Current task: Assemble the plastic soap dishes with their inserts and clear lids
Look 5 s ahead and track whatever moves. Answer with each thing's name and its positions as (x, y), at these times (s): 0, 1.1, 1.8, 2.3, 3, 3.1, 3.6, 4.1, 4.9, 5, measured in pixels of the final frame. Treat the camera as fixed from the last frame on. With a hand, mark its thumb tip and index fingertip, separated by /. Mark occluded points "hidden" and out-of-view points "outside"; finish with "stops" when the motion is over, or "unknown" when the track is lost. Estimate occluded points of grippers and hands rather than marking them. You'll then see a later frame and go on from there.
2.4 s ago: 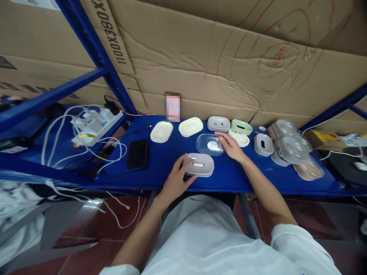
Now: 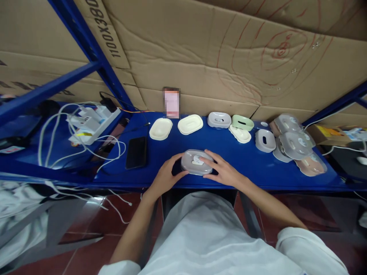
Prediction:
lilac soap dish: (197, 163) (217, 147) (304, 120) (296, 120) stops
clear plastic lid: (198, 160) (218, 144) (305, 117) (297, 117) stops
cream oval insert: (161, 128) (161, 128) (161, 128) (161, 128) (176, 143) (185, 149) (206, 150) (206, 150) hidden hidden
cream oval insert: (190, 124) (190, 124) (190, 124) (190, 124) (190, 124) (190, 124) (194, 126) (187, 135) (175, 135) (172, 137)
lilac soap dish: (219, 120) (219, 120) (219, 120) (219, 120) (219, 120) (219, 120) (219, 120) (218, 125) (210, 141) (210, 140)
left hand: (188, 170)/(184, 155) (180, 148)/(178, 135) (186, 165)/(187, 157) (187, 166)/(188, 159) (178, 153)/(179, 148) (183, 158)/(186, 157) (192, 135)/(194, 131) (184, 144)/(187, 136) (192, 135)/(187, 132) (192, 134)/(188, 130)
right hand: (206, 175)/(200, 158) (219, 157)/(220, 142) (296, 125)/(317, 116) (287, 126)/(310, 114) (220, 136)/(215, 126) (220, 135)/(216, 124) (217, 139)/(211, 131) (220, 134)/(217, 130) (213, 150)/(207, 146) (215, 144)/(208, 137)

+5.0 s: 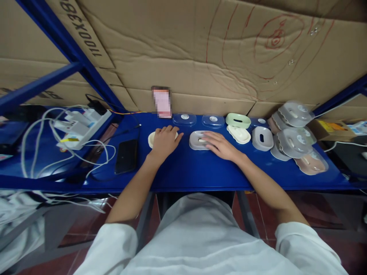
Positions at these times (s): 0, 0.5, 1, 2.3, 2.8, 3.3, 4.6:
cream oval insert: (239, 134) (239, 134) (239, 134) (239, 134) (239, 134) (230, 134) (201, 147)
lilac soap dish: (202, 141) (197, 137) (198, 139) (198, 139) (199, 139) (208, 122) (208, 122)
clear plastic lid: (213, 121) (215, 125) (198, 135) (199, 136) (199, 135) (208, 119) (208, 119)
green soap dish: (238, 121) (238, 121) (238, 121) (238, 121) (238, 121) (238, 121) (205, 140)
left hand: (183, 134)/(180, 130) (192, 147)/(192, 139) (197, 147)/(197, 129) (196, 148)/(192, 134) (196, 146)/(193, 133) (197, 145)/(203, 135) (198, 151)/(202, 142)
right hand: (208, 144)/(200, 137) (214, 133)/(214, 124) (203, 147)/(195, 138) (203, 147)/(197, 138) (204, 147)/(200, 136) (222, 133)/(225, 133) (206, 154)/(201, 143)

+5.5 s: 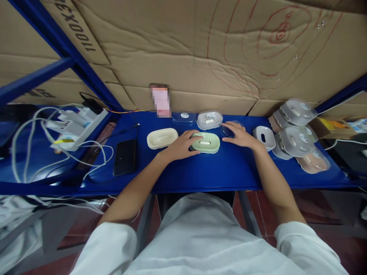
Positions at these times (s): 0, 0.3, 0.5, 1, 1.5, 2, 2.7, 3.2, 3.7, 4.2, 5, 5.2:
cream oval insert: (162, 138) (162, 138) (162, 138) (162, 138) (162, 138) (162, 138) (162, 138) (174, 138) (187, 139) (188, 140) hidden hidden
green soap dish: (205, 143) (203, 143) (203, 143) (203, 144) (201, 142) (200, 142) (215, 121) (233, 121) stops
clear plastic lid: (233, 129) (234, 134) (228, 137) (225, 133) (202, 138) (201, 138) (216, 118) (235, 118) stops
lilac soap dish: (264, 137) (264, 137) (264, 137) (264, 137) (264, 137) (264, 137) (264, 137) (264, 137) (238, 142) (219, 135) (202, 143) (203, 145)
left hand: (200, 152)/(204, 139) (199, 153)/(203, 136) (198, 154)/(203, 134) (198, 153)/(201, 129) (200, 152)/(199, 127) (198, 151)/(199, 128) (196, 138)/(196, 119) (186, 139)/(181, 142) (189, 148)/(192, 144) (188, 151)/(190, 131) (190, 133)/(194, 125) (184, 129)/(188, 120)
right hand: (222, 138)/(221, 124) (228, 146)/(226, 127) (233, 146)/(228, 129) (230, 138)/(225, 129) (209, 149)/(203, 136) (209, 150)/(201, 137) (223, 133)/(221, 119) (239, 127)/(239, 117) (233, 144)/(234, 138) (219, 141)/(215, 135) (201, 152)/(194, 147) (202, 156)/(194, 146)

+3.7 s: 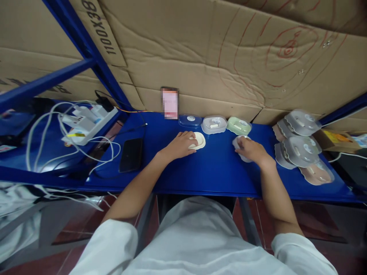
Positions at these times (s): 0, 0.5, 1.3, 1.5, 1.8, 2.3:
lilac soap dish: (243, 147) (225, 139) (207, 146) stops
clear plastic lid: (190, 121) (190, 121) (190, 121) (190, 122) (192, 131) (203, 143)
left hand: (194, 151)/(197, 147) (192, 154)/(196, 134) (195, 136)/(200, 128) (190, 132)/(194, 123) (190, 137)/(192, 130) (202, 150)/(203, 143)
right hand: (237, 150)/(238, 144) (224, 146)/(220, 140) (206, 155)/(198, 150) (206, 159)/(199, 149) (211, 158)/(209, 136) (209, 157)/(209, 134)

